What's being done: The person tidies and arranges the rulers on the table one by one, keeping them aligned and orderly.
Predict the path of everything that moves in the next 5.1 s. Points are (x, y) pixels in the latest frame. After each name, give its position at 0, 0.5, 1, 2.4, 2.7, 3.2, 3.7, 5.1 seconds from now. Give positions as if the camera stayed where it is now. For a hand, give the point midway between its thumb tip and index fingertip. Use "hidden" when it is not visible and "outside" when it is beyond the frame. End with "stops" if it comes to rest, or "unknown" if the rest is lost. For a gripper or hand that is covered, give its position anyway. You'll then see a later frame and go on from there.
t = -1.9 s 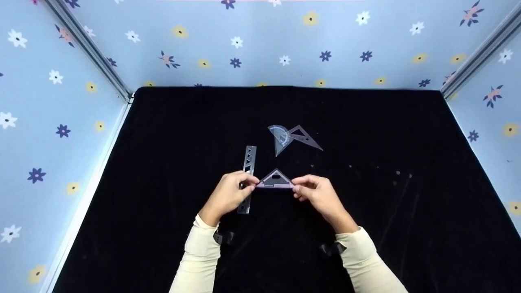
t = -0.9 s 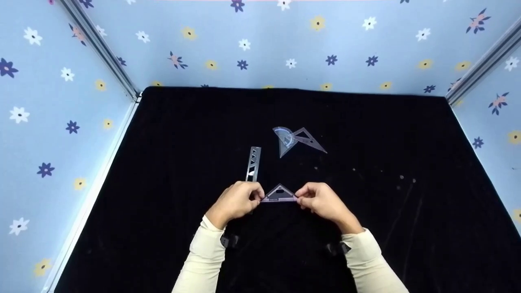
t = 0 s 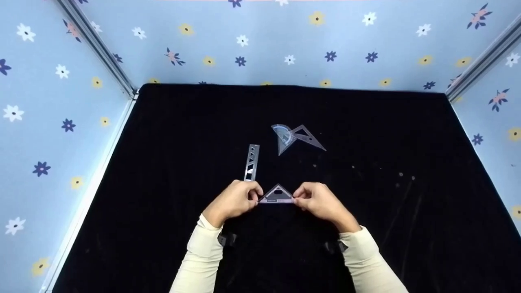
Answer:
left hand: (253, 194) (254, 195) (254, 197) (254, 193) (256, 194) (256, 193) (258, 189) (277, 158)
right hand: (288, 197) (287, 197) (286, 197) (287, 196) (286, 195) (287, 193) (287, 192) (299, 178)

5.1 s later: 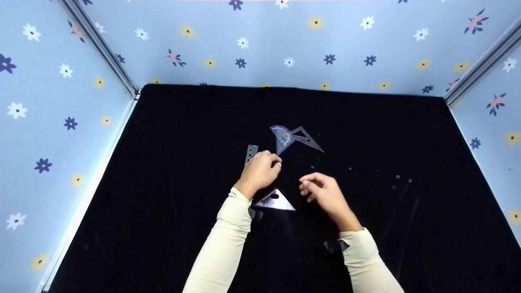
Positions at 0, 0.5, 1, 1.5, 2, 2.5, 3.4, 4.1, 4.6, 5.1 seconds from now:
left hand: (274, 159) (280, 148) (286, 145) (284, 144) (281, 138) stops
right hand: (296, 178) (303, 175) (303, 177) (303, 176) (304, 175) (304, 173) (318, 156) (319, 154) (323, 154) (324, 156)

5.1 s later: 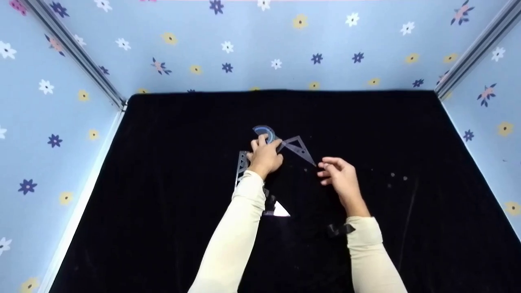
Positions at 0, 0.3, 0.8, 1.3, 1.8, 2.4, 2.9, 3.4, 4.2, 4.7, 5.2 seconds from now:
long purple set square: (299, 150) (300, 149) (301, 154) (300, 158) (300, 160) (299, 158) (299, 156) (299, 159) (302, 168) (305, 173) (309, 178)
left hand: (274, 143) (275, 144) (278, 148) (276, 154) (274, 157) (275, 150) (274, 149) (275, 156) (279, 165) (282, 172) (287, 177)
right hand: (317, 158) (314, 163) (313, 166) (314, 168) (315, 170) (315, 167) (314, 162) (316, 166) (320, 174) (323, 178) (329, 182)

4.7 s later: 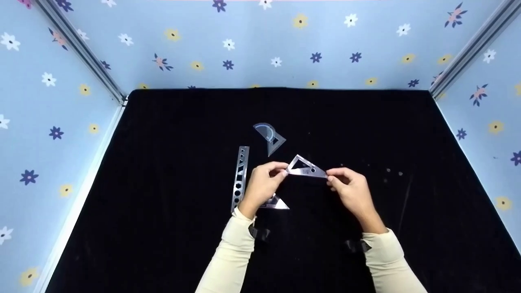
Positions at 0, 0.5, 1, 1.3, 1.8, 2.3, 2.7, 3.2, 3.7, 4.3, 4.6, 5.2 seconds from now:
long purple set square: (304, 168) (308, 172) (309, 174) (310, 177) (314, 185) (314, 188) (314, 190) (313, 193) (314, 195) (314, 196) stops
left hand: (281, 166) (286, 171) (287, 173) (288, 176) (294, 184) (294, 186) (295, 189) (293, 192) (293, 195) (295, 196) stops
right hand: (322, 172) (327, 175) (328, 178) (328, 180) (332, 187) (331, 192) (333, 194) (334, 196) (334, 195) (334, 197) stops

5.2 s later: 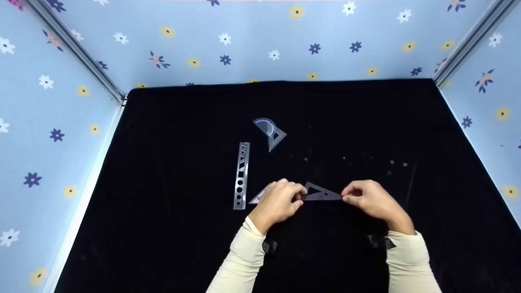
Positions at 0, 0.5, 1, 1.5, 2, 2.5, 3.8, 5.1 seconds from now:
left hand: (298, 194) (298, 195) (297, 196) (296, 198) (296, 198) (293, 196) (293, 196) (267, 162)
right hand: (336, 193) (336, 194) (336, 196) (336, 197) (334, 198) (332, 198) (330, 198) (327, 186)

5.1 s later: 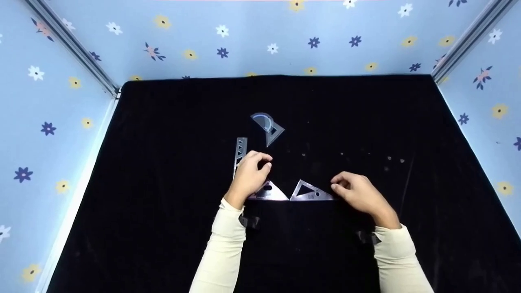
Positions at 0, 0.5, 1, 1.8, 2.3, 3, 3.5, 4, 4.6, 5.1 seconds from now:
clear blue protractor: (262, 121) (262, 121) (262, 121) (262, 121) (258, 125) (265, 125) (272, 125) stops
small clear gray set square: (273, 133) (273, 133) (273, 133) (273, 133) (271, 134) (276, 135) (280, 137) (283, 138) (289, 142) (288, 141)
right hand: (325, 181) (311, 169) (295, 149) (283, 133) (277, 128) (280, 129) (284, 129) (286, 131) (292, 134) (288, 129)

